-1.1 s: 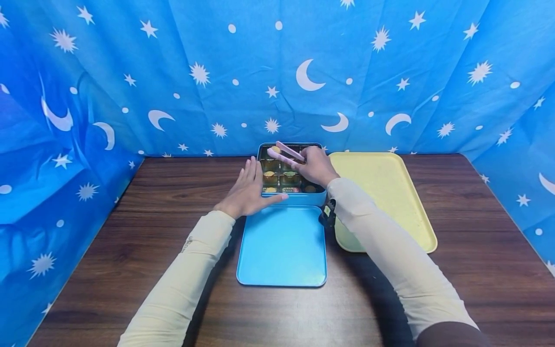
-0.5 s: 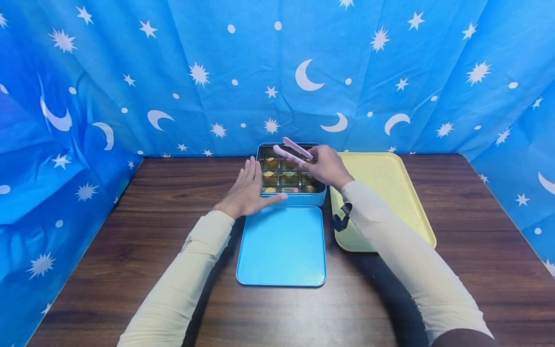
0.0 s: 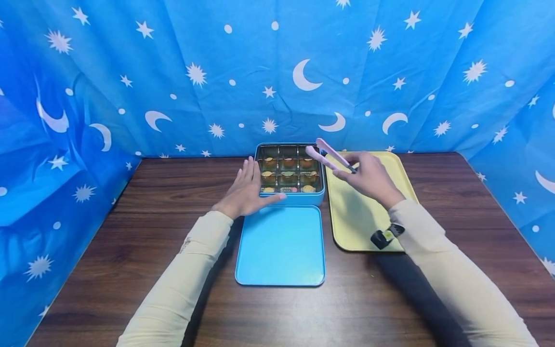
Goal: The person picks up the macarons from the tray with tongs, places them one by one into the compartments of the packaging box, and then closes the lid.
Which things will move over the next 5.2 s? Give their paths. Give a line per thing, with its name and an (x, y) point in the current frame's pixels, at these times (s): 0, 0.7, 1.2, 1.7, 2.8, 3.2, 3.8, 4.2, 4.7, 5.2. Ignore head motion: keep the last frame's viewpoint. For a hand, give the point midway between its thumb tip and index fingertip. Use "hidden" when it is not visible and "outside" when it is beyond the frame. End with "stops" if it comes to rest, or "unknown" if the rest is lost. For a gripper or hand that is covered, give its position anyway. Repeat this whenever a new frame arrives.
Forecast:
pink-handled metal tongs: (337, 163) (412, 185) (437, 200) (438, 204) (438, 206) stops
right hand: (325, 168) (396, 188) (419, 204) (423, 211) (422, 212) (404, 194) (338, 216) (313, 232) (307, 237) (311, 236)

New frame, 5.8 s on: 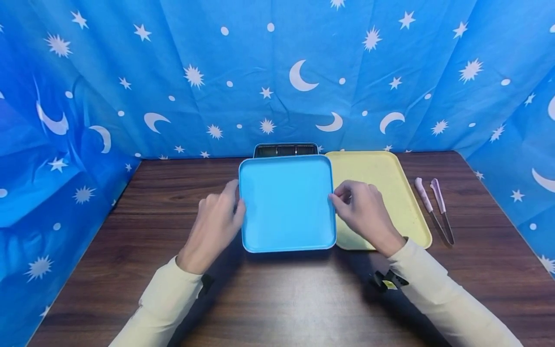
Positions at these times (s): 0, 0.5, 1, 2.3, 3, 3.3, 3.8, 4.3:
blue square tin lid: (287, 203) (293, 160) (291, 138) (290, 148) (288, 160) (287, 163) stops
left hand: (230, 189) (236, 156) (247, 142) (250, 155) (251, 169) (251, 173) stops
right hand: (319, 197) (324, 162) (319, 143) (309, 154) (302, 165) (300, 172) (298, 176) (298, 179)

